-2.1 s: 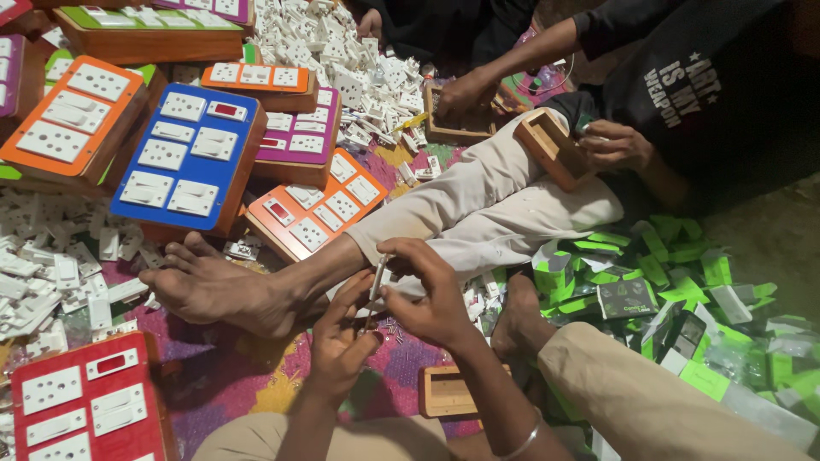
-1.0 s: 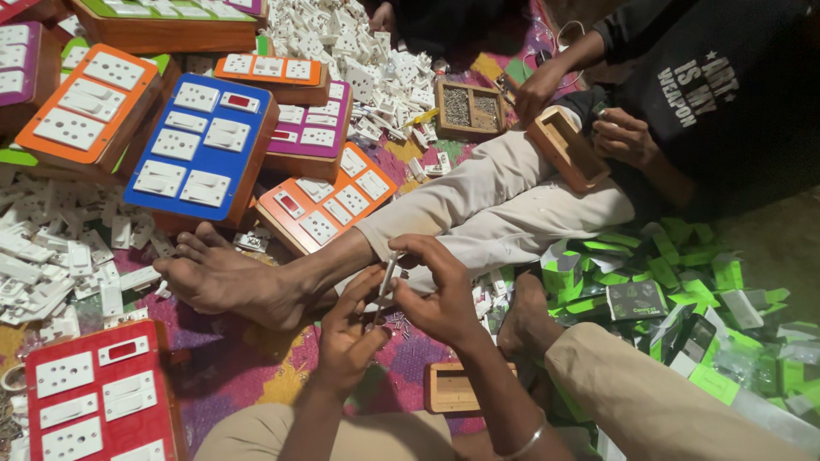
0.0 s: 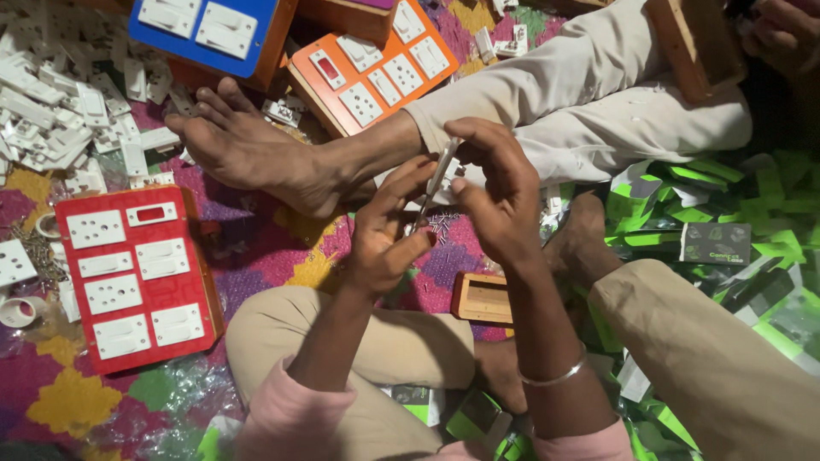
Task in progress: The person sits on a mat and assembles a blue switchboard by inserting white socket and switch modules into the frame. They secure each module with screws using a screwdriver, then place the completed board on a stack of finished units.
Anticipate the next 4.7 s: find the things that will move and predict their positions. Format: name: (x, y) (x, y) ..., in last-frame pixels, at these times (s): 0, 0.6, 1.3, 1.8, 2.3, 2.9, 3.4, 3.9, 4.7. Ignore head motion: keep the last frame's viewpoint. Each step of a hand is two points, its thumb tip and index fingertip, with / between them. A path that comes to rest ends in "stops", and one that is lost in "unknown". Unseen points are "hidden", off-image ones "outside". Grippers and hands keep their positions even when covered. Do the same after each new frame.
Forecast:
blue switchboard plate with two sockets: (432, 190) (437, 195) (438, 192) (410, 197) (409, 201) (478, 163) (354, 165) (361, 172) (380, 181)
white rocker switch module: hidden hidden hidden hidden hidden hidden hidden (528, 228) (546, 212)
left hand: (427, 240)/(433, 171) (435, 242)/(439, 175) (432, 240)/(435, 168) (386, 216)/(425, 188) (393, 233)/(405, 167) (442, 233)/(357, 142) (319, 177)/(320, 155) (331, 180)/(347, 148) (350, 188)/(352, 143)
right hand: (455, 180)/(455, 130) (460, 175)/(462, 135) (478, 162)/(468, 132) (438, 195)/(442, 148) (469, 198)/(468, 185) (565, 177)/(553, 171) (613, 163)/(596, 158) (517, 235)/(535, 212) (570, 217)/(567, 185)

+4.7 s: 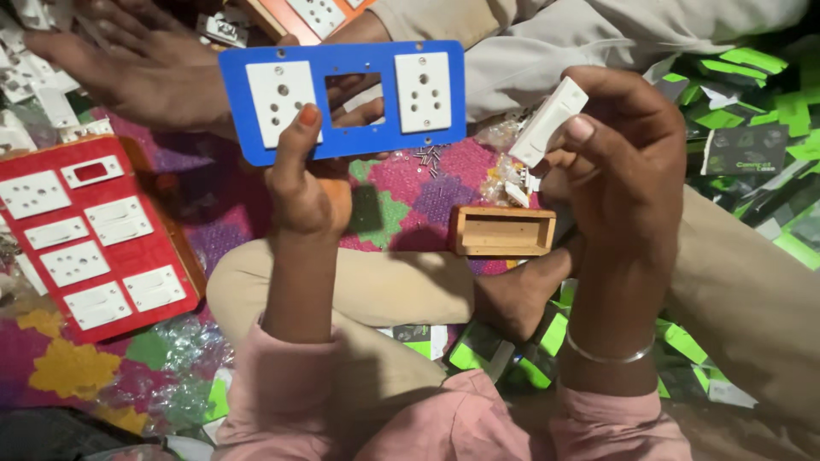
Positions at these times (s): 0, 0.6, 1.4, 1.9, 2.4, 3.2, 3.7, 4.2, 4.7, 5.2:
blue switchboard plate with two sockets: (343, 100) (381, 103) (398, 122) (402, 124) (373, 104) (387, 108) (399, 114) (402, 125) (399, 125) (400, 134)
white rocker switch module: (548, 122) (469, 139) (405, 129) (408, 129) (367, 107) (382, 111) (401, 118) (421, 126) (417, 126) (420, 134)
left hand: (304, 112)/(304, 54) (353, 125)/(362, 92) (400, 149)/(391, 110) (401, 160)/(395, 113) (365, 141)/(373, 100) (378, 144)/(384, 108) (395, 150)/(402, 109) (411, 164)/(395, 86) (412, 160)/(399, 89) (417, 170)/(408, 90)
right hand: (578, 124)/(575, 84) (486, 133)/(483, 109) (411, 181)/(421, 95) (399, 171)/(424, 96) (463, 145)/(471, 132) (412, 146)/(417, 125) (519, 100)/(530, 87) (432, 121)/(438, 106) (429, 114)/(436, 100) (431, 132)/(446, 121)

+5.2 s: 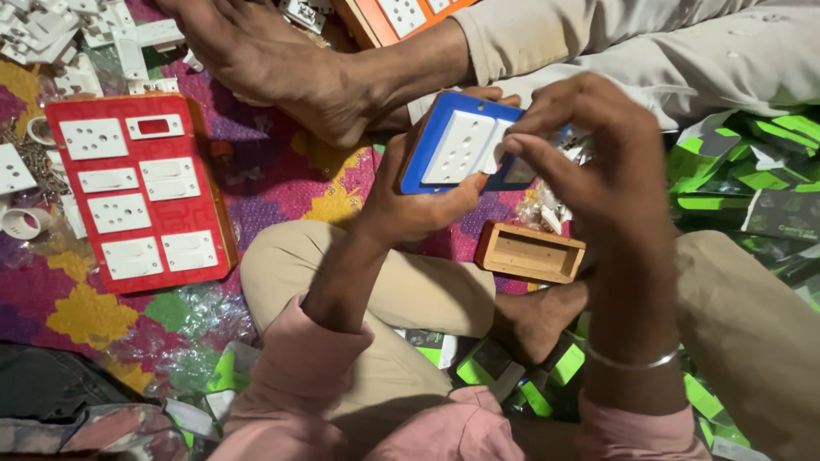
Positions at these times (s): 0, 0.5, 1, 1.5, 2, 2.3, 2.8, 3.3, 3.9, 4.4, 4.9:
blue switchboard plate with two sockets: (471, 143) (474, 151) (476, 153) (431, 97) (444, 104) (450, 103) (455, 106) (458, 109) (455, 102) (454, 94) (463, 96)
white rocker switch module: (492, 147) (495, 156) (489, 160) (434, 98) (442, 107) (445, 107) (457, 112) (463, 111) (456, 99) (455, 93) (464, 96)
left hand: (480, 181)/(490, 103) (480, 189)/(494, 113) (474, 191)/(489, 109) (427, 131)/(429, 88) (419, 140)/(436, 96) (419, 139)/(446, 90) (432, 144)/(433, 78) (438, 146)/(429, 73) (437, 138)/(427, 77) (435, 131)/(434, 81) (420, 147)/(447, 101)
right hand: (506, 147)/(523, 139) (511, 151)/(523, 129) (507, 146)/(518, 123) (484, 172)/(492, 164) (486, 165)/(497, 156) (561, 150)/(566, 134) (463, 167)/(471, 154) (460, 166)/(464, 148) (420, 180)/(458, 132) (423, 182)/(459, 129) (421, 181)/(465, 134)

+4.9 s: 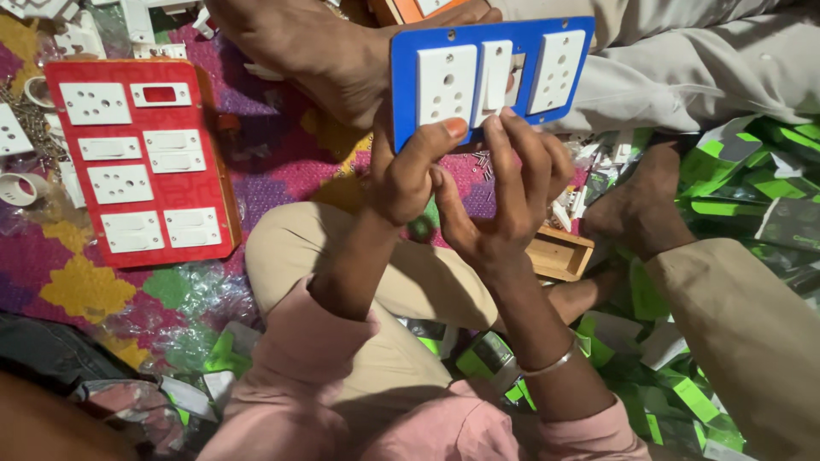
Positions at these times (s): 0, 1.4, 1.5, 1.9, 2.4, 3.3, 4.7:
blue switchboard plate with two sockets: (492, 81) (566, 112) (565, 110) (585, 111) (401, 54) (408, 54) (493, 56)
white rocker switch module: (493, 81) (542, 119) (545, 118) (559, 118) hidden hidden (496, 42)
left hand: (443, 132)/(474, 85) (516, 202)/(550, 147) (510, 184)/(554, 144) (526, 182)/(573, 137) (370, 67)/(366, 34) (363, 65)/(384, 45) (435, 83)/(452, 39)
right hand: (440, 168)/(492, 121) (684, 98)/(662, 97) (687, 90)/(662, 92) (718, 58)/(679, 96) (575, 110)/(558, 101) (396, 174)/(404, 155) (519, 76)/(570, 24)

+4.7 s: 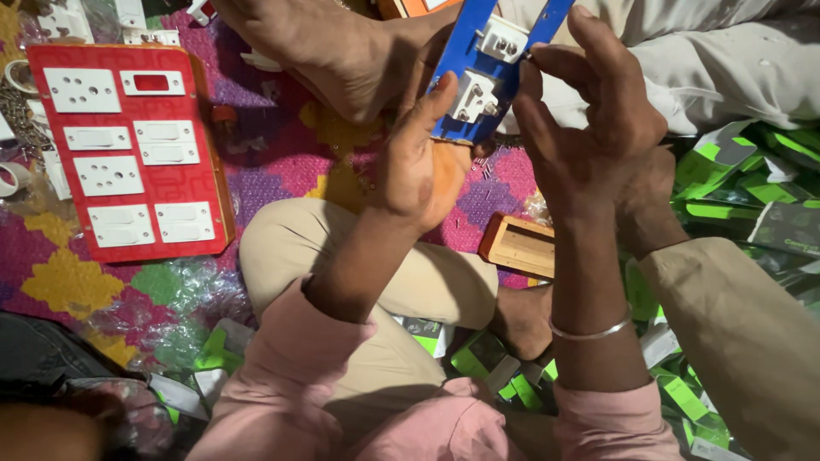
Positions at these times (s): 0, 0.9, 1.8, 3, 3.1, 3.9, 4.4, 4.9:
blue switchboard plate with two sockets: (500, 54) (494, 54) (494, 56) (503, 61) stops
white rocker switch module: (504, 40) (497, 38) (497, 37) (508, 44) (508, 45) (521, 53) stops
left hand: (440, 80)/(457, 35) (428, 93)/(467, 77) (432, 82)/(472, 70) (445, 87)/(463, 44) (445, 86)/(464, 44) (459, 96)/(476, 49) (453, 92)/(466, 45) (456, 94)/(468, 46)
right hand: (525, 75)/(580, 25) (519, 62)/(539, 47) (511, 80)/(548, 44) (535, 78)/(550, 60) (536, 83)/(549, 60) (540, 95)/(575, 55) (554, 77)/(599, 45) (549, 90)/(595, 48)

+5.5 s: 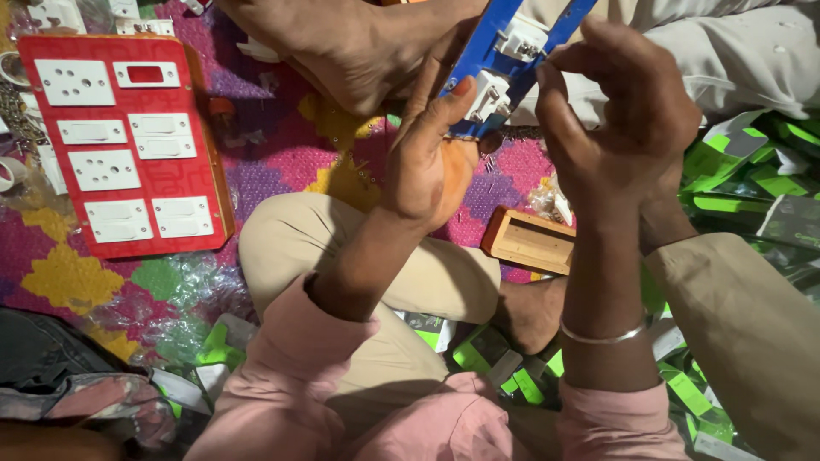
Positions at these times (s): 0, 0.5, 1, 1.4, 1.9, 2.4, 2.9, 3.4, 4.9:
blue switchboard plate with two sockets: (515, 51) (515, 51) (490, 48) (459, 38) (500, 43) (511, 50) (506, 50) (510, 51) (514, 53)
white rocker switch module: (523, 38) (521, 37) (495, 25) (467, 10) (504, 27) (517, 34) (511, 32) (515, 34) (520, 39)
left hand: (462, 87)/(474, 28) (458, 85)/(469, 34) (432, 69)/(469, 58) (407, 58)/(438, 51) (444, 74)/(472, 48) (452, 81)/(469, 32) (449, 78)/(465, 33) (451, 80)/(467, 33) (456, 82)/(475, 39)
right hand: (544, 75)/(596, 29) (544, 69)/(598, 15) (549, 72)/(558, 49) (453, 172)/(455, 163) (559, 72)/(577, 54) (536, 64)/(556, 39) (531, 59)/(554, 43) (540, 65)/(559, 45) (551, 63)/(561, 48)

